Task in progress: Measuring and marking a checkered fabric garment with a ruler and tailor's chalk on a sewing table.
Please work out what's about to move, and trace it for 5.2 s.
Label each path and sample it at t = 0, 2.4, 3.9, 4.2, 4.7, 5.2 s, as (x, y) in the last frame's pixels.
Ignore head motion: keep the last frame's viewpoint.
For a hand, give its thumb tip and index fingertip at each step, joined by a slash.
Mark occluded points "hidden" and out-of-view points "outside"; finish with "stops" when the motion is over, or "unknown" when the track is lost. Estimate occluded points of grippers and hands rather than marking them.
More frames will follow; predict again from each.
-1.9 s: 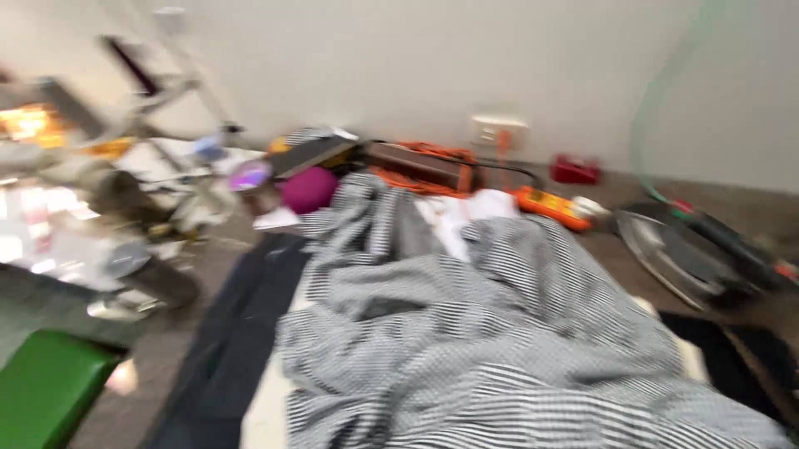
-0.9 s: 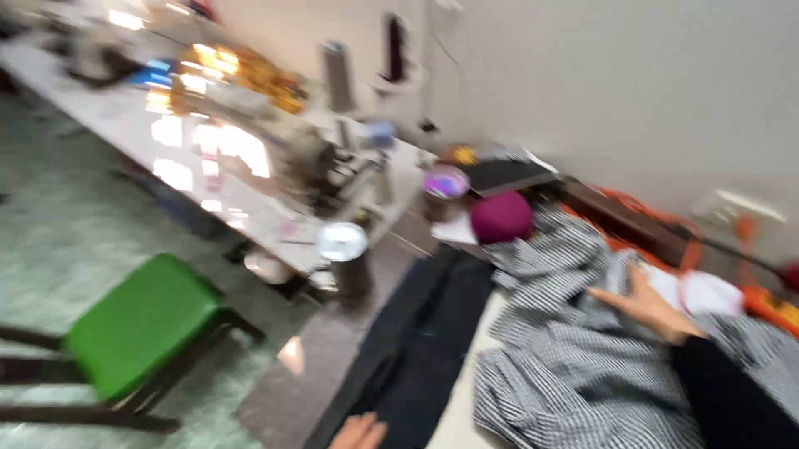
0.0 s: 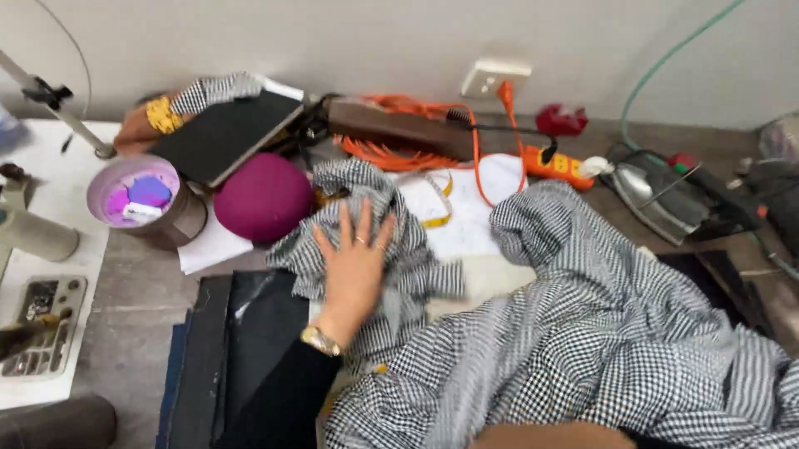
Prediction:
black-and-white checkered garment: (562, 349) outside outside outside outside outside
yellow ruler: (362, 380) hidden (339, 404) (412, 426) outside outside
right hand: (446, 440)/(458, 437) outside outside outside unknown

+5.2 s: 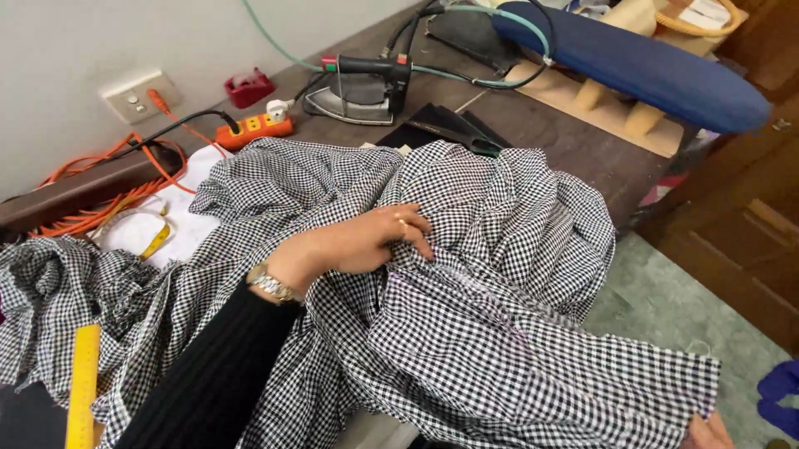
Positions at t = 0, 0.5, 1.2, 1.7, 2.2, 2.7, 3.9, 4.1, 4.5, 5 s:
black-and-white checkered garment: (406, 299) (395, 293) (389, 297) (355, 298) (356, 300) (360, 301) (347, 295) (346, 298) (357, 292) (349, 302)
left hand: (378, 251)/(421, 257) (340, 216)/(347, 184) (272, 249)/(277, 246) (248, 299)/(259, 303) (203, 266)/(211, 273) (279, 355)/(231, 326) (268, 298)/(299, 260) (259, 316)/(257, 276) outside/(211, 399) (287, 351)/(296, 307)
right hand: (758, 406)/(746, 390) (627, 357)/(633, 329) (571, 332)/(561, 311) (487, 305)/(489, 319) (433, 343)/(423, 320) (415, 351)/(408, 327) (410, 334)/(421, 362) (413, 341)/(417, 362) (432, 317)/(419, 343) (421, 328)/(417, 354)

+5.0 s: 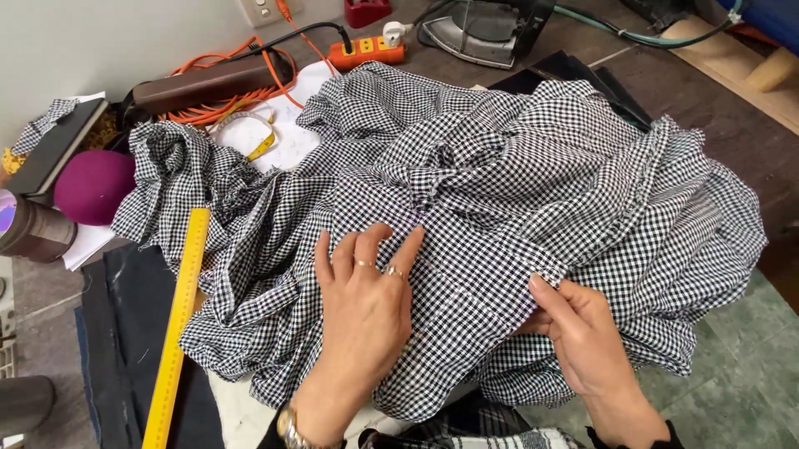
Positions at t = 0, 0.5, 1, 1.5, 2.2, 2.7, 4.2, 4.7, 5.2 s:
black-and-white checkered garment: (468, 237) (474, 237) (477, 241) (479, 240) (493, 237) (520, 227) (465, 205) (458, 202) (454, 201)
left hand: (401, 268)/(417, 228) (430, 271)/(458, 242) (466, 310)/(496, 275) (490, 332)/(526, 293) (502, 344)/(533, 298) (438, 369)/(405, 332) (354, 329)/(341, 286) (401, 218)/(400, 197) (393, 214)/(401, 197)
right hand: (532, 285)/(521, 309) (533, 282)/(521, 303) (531, 282)/(526, 311) (535, 280)/(526, 309) (553, 284)/(529, 311) (569, 223)/(559, 238) (458, 180)/(434, 157) (458, 196)/(450, 153) (449, 197)/(440, 179)

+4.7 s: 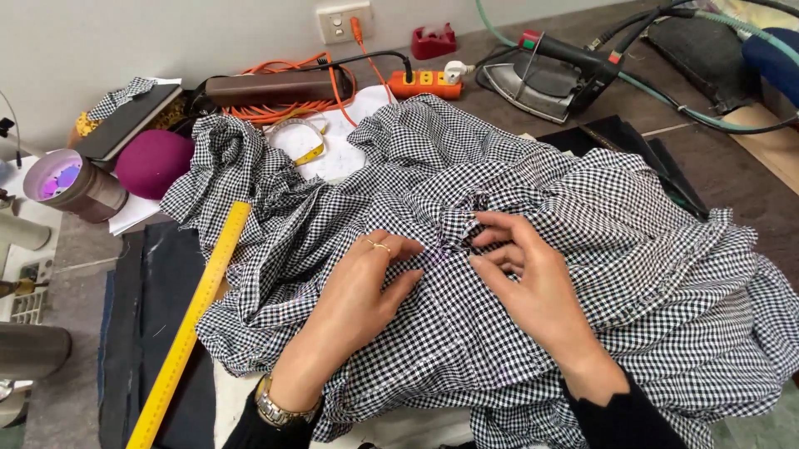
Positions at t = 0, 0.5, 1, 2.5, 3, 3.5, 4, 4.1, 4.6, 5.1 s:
black-and-white checkered garment: (474, 268) (471, 266) (476, 270) (507, 285) (505, 287) (508, 284) (508, 283) (509, 283) stops
left hand: (415, 273)/(419, 250) (408, 267)/(419, 251) (433, 266)/(453, 248) (451, 215)/(449, 222) (485, 308)/(506, 276) (479, 227)/(478, 219) (472, 225)/(472, 217) (472, 226)/(472, 216) (486, 262)/(478, 221) (486, 273)/(484, 260)
right hand: (476, 262)/(476, 217) (466, 261)/(461, 240) (466, 268)/(454, 247) (570, 339)/(554, 296) (655, 336)/(644, 325) (620, 352)/(611, 321) (601, 359)/(601, 328) (600, 361)/(599, 329) (611, 351)/(608, 314) (633, 340)/(636, 332)

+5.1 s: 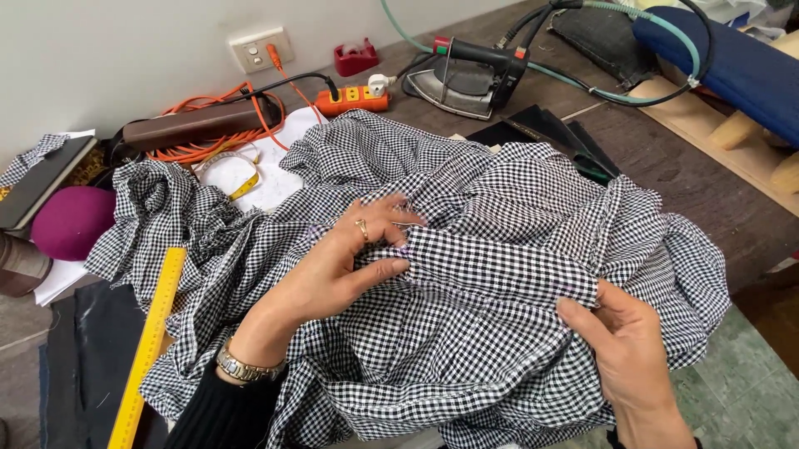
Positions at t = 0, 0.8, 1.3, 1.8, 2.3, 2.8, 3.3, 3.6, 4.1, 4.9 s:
left hand: (407, 269)/(404, 257) (409, 279)/(424, 242) (405, 274)/(415, 231) (405, 273)/(409, 224) (405, 273)/(408, 249) (415, 273)/(407, 252) (412, 268)/(413, 255) (409, 266)/(410, 258) (406, 265)/(407, 258) (408, 274)/(407, 265)
right hand: (561, 306)/(562, 299) (548, 306)/(556, 307) (546, 303)/(539, 286) (559, 297)/(556, 317) (566, 301)/(559, 301) (572, 302)/(566, 302) (572, 299)/(564, 297) (572, 298)/(576, 277) (567, 303)/(581, 291) (559, 303)/(560, 273)

